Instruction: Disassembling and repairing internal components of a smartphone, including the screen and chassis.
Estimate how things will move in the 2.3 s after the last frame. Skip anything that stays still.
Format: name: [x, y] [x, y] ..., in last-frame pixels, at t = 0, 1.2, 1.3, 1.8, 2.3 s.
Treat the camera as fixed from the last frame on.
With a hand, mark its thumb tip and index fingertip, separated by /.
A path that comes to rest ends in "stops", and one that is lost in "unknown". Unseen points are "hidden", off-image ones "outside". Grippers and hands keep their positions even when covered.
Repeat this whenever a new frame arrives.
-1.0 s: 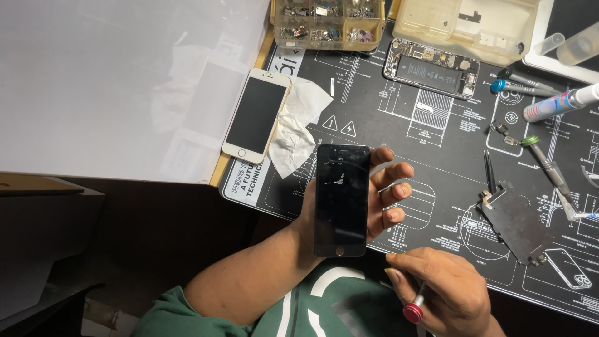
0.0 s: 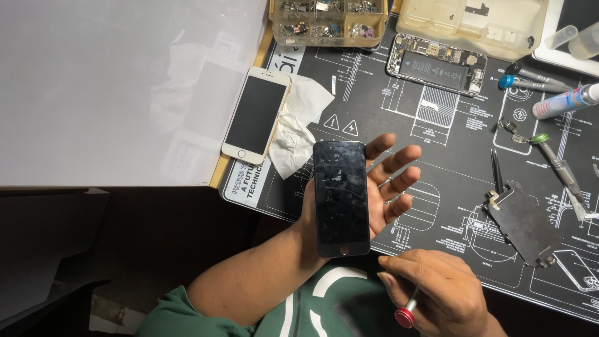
black phone screen assembly: [342, 198] [353, 207] [355, 207] [400, 193] [409, 193]
red-capped precision screwdriver: [409, 309] [405, 309] [406, 303] [452, 247] [466, 244]
left hand: [355, 152]/[392, 140] [341, 173]/[395, 170] [348, 171]/[390, 172] [381, 163]/[397, 157] [402, 176]/[417, 167]
right hand: [385, 274]/[382, 263] [382, 274]/[380, 262] [379, 278]/[386, 251] [426, 223]/[420, 214] [436, 218]/[441, 203]

